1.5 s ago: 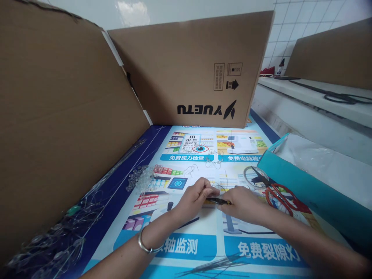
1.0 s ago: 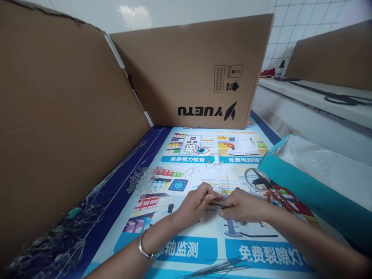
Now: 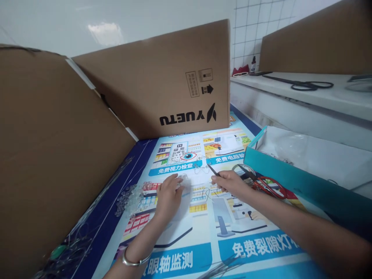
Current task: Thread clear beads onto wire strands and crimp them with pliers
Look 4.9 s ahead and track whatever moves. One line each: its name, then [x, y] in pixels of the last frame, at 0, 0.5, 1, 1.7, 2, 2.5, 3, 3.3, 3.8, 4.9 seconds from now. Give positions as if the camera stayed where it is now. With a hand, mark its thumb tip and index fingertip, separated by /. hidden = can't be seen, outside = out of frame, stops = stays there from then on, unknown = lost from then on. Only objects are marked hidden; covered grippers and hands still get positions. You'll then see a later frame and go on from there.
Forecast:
yellow-handled pliers: [220, 177] [223, 174] [221, 175] [219, 181] [220, 184] [220, 181] [219, 181] [216, 183] [216, 184] [216, 188]
thin wire strand with clear beads: [185, 183] [208, 189] [207, 191] [206, 187] [210, 188] [207, 188] [203, 184] [199, 185] [200, 187] [199, 189]
left hand: [182, 186]/[185, 181] [204, 192]/[204, 192] [202, 194]/[203, 195] [203, 183]/[204, 180] [210, 188]/[211, 184] [207, 185]/[205, 188] [199, 179]/[197, 183] [195, 177]/[193, 180] [196, 178]/[194, 182] [198, 178]/[196, 181]
right hand: [214, 177]/[214, 184] [217, 173]/[215, 179] [215, 175]/[214, 181] [212, 183]/[214, 188] [213, 186]/[216, 190] [214, 183]/[214, 188] [215, 184]/[216, 179] [217, 183]/[217, 178] [219, 180]/[217, 179] [213, 191]/[218, 188]

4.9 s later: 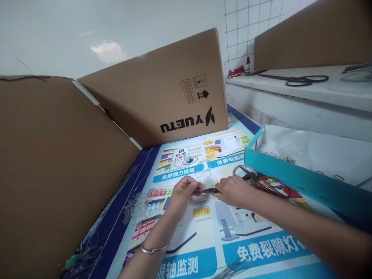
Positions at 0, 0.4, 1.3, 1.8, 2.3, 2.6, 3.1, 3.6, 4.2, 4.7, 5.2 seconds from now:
left hand: [198, 182]/[197, 186] [199, 184]/[198, 187] [200, 184]/[199, 187] [199, 182]/[198, 186] [201, 183]/[200, 188] [202, 184]/[201, 189] [202, 184]/[201, 189] [202, 184]/[200, 189] [202, 184]/[201, 190] [202, 187]/[203, 189] [205, 191]/[207, 194]
right hand: [215, 194]/[220, 191] [217, 198]/[226, 201] [216, 193]/[220, 189] [215, 192]/[219, 187] [219, 187]/[215, 186] [218, 187]/[215, 187] [218, 187]/[218, 189] [219, 188]/[218, 190] [219, 189]/[217, 190] [217, 196]/[220, 194] [215, 201]/[224, 201]

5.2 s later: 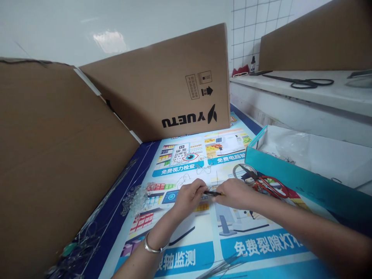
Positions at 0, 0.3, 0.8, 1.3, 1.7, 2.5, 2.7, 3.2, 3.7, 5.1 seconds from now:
yellow-handled pliers: [220, 195] [218, 190] [216, 188] [216, 188] [217, 189] [220, 194] [221, 195] [223, 195] [224, 179] [223, 183]
thin wire strand with clear beads: [208, 189] [207, 186] [204, 186] [202, 187] [203, 188] [206, 189] [207, 190] [209, 192] [198, 186] [211, 188]
left hand: [205, 187]/[207, 190] [204, 183]/[203, 186] [202, 181]/[201, 184] [202, 181]/[201, 185] [202, 181]/[202, 185] [204, 184]/[205, 188] [206, 187]/[207, 191] [207, 190]/[209, 192] [196, 183]/[193, 185] [208, 186]/[210, 186]
right hand: [215, 198]/[223, 197] [216, 194]/[220, 190] [218, 189]/[220, 189] [216, 192]/[219, 190] [216, 192]/[220, 191] [216, 197]/[222, 194] [216, 198]/[224, 197] [217, 200]/[226, 202] [218, 181]/[225, 181] [216, 184]/[218, 189]

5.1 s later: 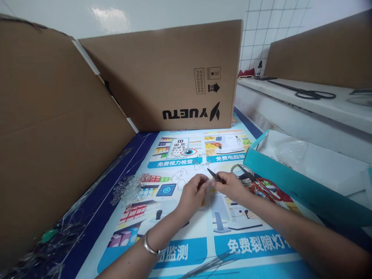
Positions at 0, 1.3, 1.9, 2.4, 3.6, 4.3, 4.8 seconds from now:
yellow-handled pliers: [221, 181] [215, 183] [216, 184] [217, 187] [216, 190] [216, 183] [212, 188]
thin wire strand with clear beads: [210, 185] [199, 185] [199, 185] [199, 185] [201, 185] [199, 184] [198, 191]
left hand: [207, 182]/[209, 183] [198, 175]/[197, 182] [198, 176]/[197, 183] [198, 176]/[198, 181] [198, 176]/[201, 181] [198, 176]/[199, 183] [202, 179]/[201, 188]
right hand: [214, 182]/[217, 186] [217, 181]/[216, 180] [218, 182]/[215, 180] [215, 189]/[218, 189] [213, 196]/[218, 201] [216, 183]/[215, 181] [215, 185]/[211, 182]

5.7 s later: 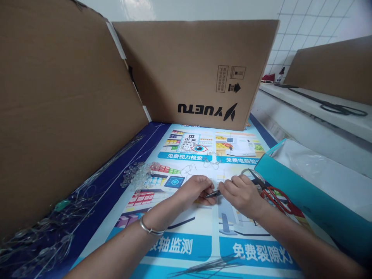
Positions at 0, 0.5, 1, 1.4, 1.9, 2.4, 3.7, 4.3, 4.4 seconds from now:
yellow-handled pliers: [221, 192] [222, 191] [222, 192] [225, 198] [224, 200] [225, 197] [227, 190] [224, 189] [225, 187]
left hand: [215, 181]/[212, 189] [215, 180]/[213, 189] [213, 179]/[213, 186] [212, 180]/[214, 187] [215, 183]/[217, 191] [210, 175]/[211, 180] [218, 182]/[216, 188] [217, 182]/[214, 189] [215, 181]/[214, 187]
right hand: [225, 190]/[221, 187] [225, 189]/[221, 186] [227, 191]/[226, 193] [221, 198]/[226, 199] [221, 204]/[233, 209] [220, 199]/[229, 202] [219, 191]/[223, 196] [220, 190]/[223, 193] [220, 187]/[222, 190]

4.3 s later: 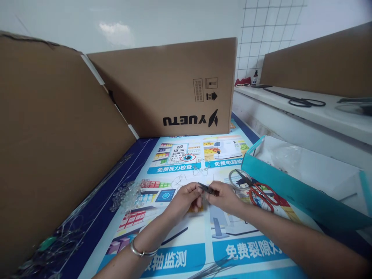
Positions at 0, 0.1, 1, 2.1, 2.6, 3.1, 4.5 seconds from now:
thin wire strand with clear beads: [203, 195] [203, 194] [197, 197] [195, 198] [196, 197] hidden [196, 182]
left hand: [203, 188]/[202, 195] [201, 187]/[201, 193] [192, 198]/[197, 199] [194, 195]/[194, 205] [195, 196]/[196, 204] [198, 202]/[200, 206] [186, 183]/[193, 184]
right hand: [208, 194]/[212, 197] [208, 192]/[211, 194] [197, 198]/[197, 200] [204, 223]/[194, 216] unknown

